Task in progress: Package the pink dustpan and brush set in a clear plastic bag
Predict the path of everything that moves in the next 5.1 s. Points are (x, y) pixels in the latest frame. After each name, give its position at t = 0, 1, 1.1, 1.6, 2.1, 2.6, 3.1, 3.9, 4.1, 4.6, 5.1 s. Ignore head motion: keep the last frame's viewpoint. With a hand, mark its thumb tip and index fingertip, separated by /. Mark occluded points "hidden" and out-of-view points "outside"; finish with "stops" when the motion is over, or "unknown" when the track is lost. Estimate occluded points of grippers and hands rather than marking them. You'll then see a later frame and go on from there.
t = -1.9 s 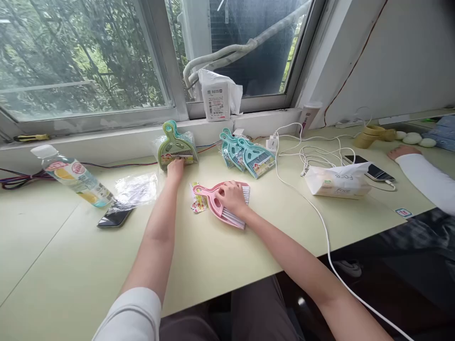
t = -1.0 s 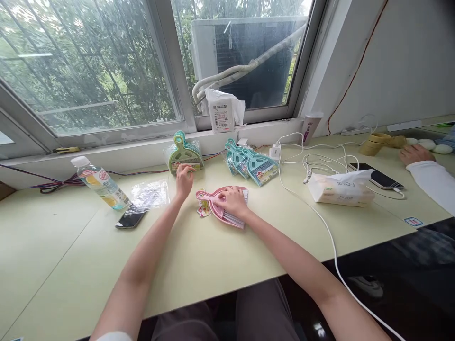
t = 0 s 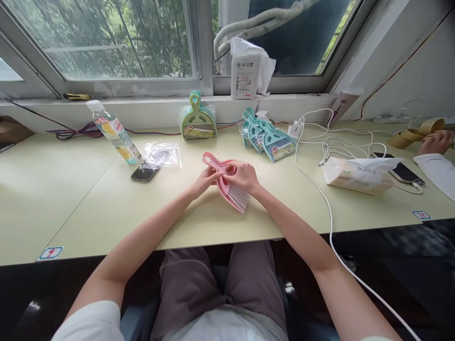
pink dustpan: (229, 188) (224, 190) (222, 191) (221, 194) (214, 198) (212, 200) (204, 211) (197, 183) (201, 182) (204, 184) (214, 184)
pink brush with white bristles: (230, 184) (227, 185) (226, 186) (227, 188) (221, 192) (218, 193) (222, 207) (241, 179) (242, 179) (244, 178) (255, 166)
left hand: (224, 172)/(226, 164) (219, 173)/(221, 162) (217, 174)/(221, 161) (215, 178)/(223, 166) (213, 182)/(223, 163) (213, 179)/(219, 165) (198, 201)/(211, 173) (191, 166)/(188, 169) (186, 164)/(186, 172) (190, 168)/(183, 178) (196, 172)/(189, 182)
right hand: (223, 173)/(225, 173) (220, 176)/(224, 175) (219, 177)/(224, 176) (218, 178)/(223, 177) (215, 181)/(222, 180) (214, 180)/(222, 187) (217, 190)/(222, 195) (235, 170)/(236, 171) (235, 172)/(237, 170) (237, 171)/(240, 170) (252, 156)/(255, 154)

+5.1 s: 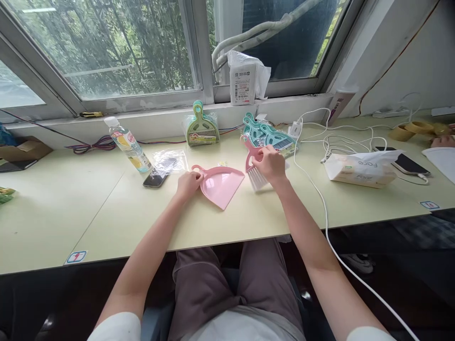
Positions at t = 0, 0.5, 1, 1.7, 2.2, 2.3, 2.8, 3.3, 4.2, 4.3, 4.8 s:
pink dustpan: (221, 185) (239, 189) (241, 187) (243, 186) (243, 187) (242, 186) (241, 187) (224, 168) (204, 161) stops
pink brush with white bristles: (258, 166) (240, 187) (241, 184) (243, 183) (243, 184) (242, 183) (241, 184) (224, 167) (205, 162) stops
colorful paper label: (225, 165) (225, 165) (225, 165) (225, 165) (225, 165) (225, 165) (225, 165) (225, 170) (225, 177) (226, 177) (236, 161)
left hand: (202, 175)/(196, 185) (221, 184)/(221, 184) (215, 181)/(221, 174) (216, 182)/(225, 180) (215, 182)/(224, 181) (215, 182)/(225, 181) (214, 184)/(226, 181) (219, 171)/(218, 161) (197, 162)/(196, 159) stops
right hand: (255, 157)/(257, 155) (234, 179)/(237, 179) (230, 180)/(230, 179) (231, 179)/(232, 182) (231, 180)/(233, 183) (231, 180)/(234, 184) (232, 181)/(233, 184) (220, 155)/(224, 157) (228, 173)/(225, 167) (227, 172)/(225, 165) (231, 158)/(233, 159)

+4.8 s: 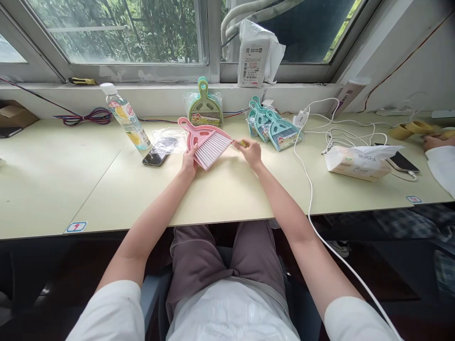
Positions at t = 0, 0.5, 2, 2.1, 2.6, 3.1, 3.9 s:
pink dustpan: (206, 144) (217, 145) (214, 145) stops
colorful paper label: (241, 144) (214, 167) (220, 155) stops
left hand: (198, 143)/(198, 142) (212, 149)/(211, 140) (211, 155)/(208, 144) stops
right hand: (234, 142)/(236, 144) (210, 158)/(212, 143) (232, 146)/(240, 135) (235, 146)/(244, 140) (220, 155)/(217, 153) stops

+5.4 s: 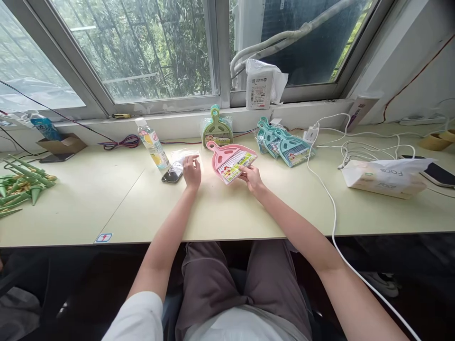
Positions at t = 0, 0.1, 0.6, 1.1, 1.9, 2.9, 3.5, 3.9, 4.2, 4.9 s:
pink dustpan: (231, 161) (231, 163) (226, 167) (226, 170) (227, 171) (225, 169) (227, 161) (227, 162) (229, 161) (234, 156)
pink brush with white bristles: (230, 159) (229, 161) (224, 166) (224, 169) (225, 170) (223, 168) (226, 159) (226, 160) (227, 159) (233, 154)
clear plastic bag: (184, 160) (183, 160) (186, 165) (183, 167) (184, 166) (211, 162) (217, 153) (219, 152) (221, 154) (229, 155)
left hand: (198, 161)/(200, 156) (196, 167)/(201, 161) (204, 170)/(203, 166) (200, 171)/(196, 165) (193, 170)/(196, 167) (214, 169)/(216, 169) (202, 158)/(202, 157) (210, 161)/(210, 159) (214, 163)/(215, 163) (225, 165)/(230, 170)

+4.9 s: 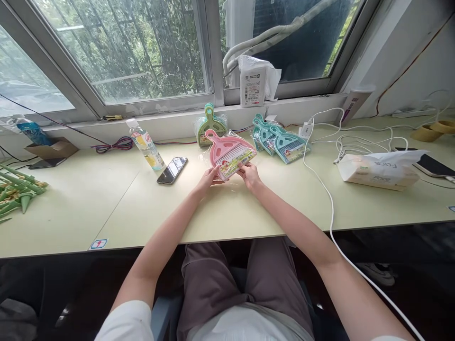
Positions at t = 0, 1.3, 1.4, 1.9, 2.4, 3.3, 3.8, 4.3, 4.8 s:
clear plastic bag: (224, 153) (225, 154) (225, 155) (226, 154) (225, 159) (227, 157) (226, 160) stops
left hand: (221, 164)/(226, 169) (221, 164)/(219, 177) (220, 164)/(218, 177) (211, 160)/(218, 161) (214, 161)/(218, 160) (219, 165)/(222, 162) (217, 168)/(219, 166) (220, 168)/(221, 165) (221, 176)/(222, 165)

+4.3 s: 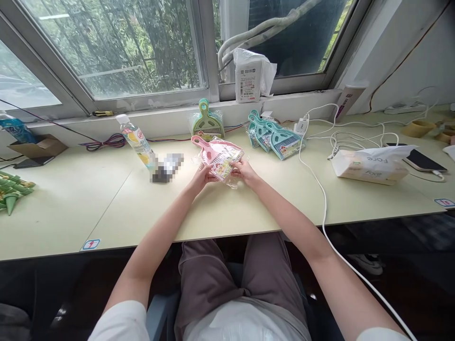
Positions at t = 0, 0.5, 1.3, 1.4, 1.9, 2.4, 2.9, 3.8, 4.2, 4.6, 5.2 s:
colorful paper label: (227, 165) (227, 166) (219, 168) (220, 167) (223, 173) (226, 173) (224, 166) stops
left hand: (215, 165)/(216, 162) (216, 173)/(217, 162) (204, 168)/(208, 161) (205, 169)/(209, 162) (212, 174)/(217, 169) (213, 172)/(218, 168) (212, 166)/(205, 159) (215, 167)/(208, 163) stops
right hand: (229, 162)/(230, 160) (228, 163)/(231, 161) (236, 159)/(232, 156) (236, 159)/(233, 157) (234, 162)/(232, 161) (234, 162)/(233, 160) (238, 158)/(238, 152) (232, 165)/(235, 152) (233, 163)/(234, 154) (226, 165)/(240, 153) (233, 164)/(238, 152)

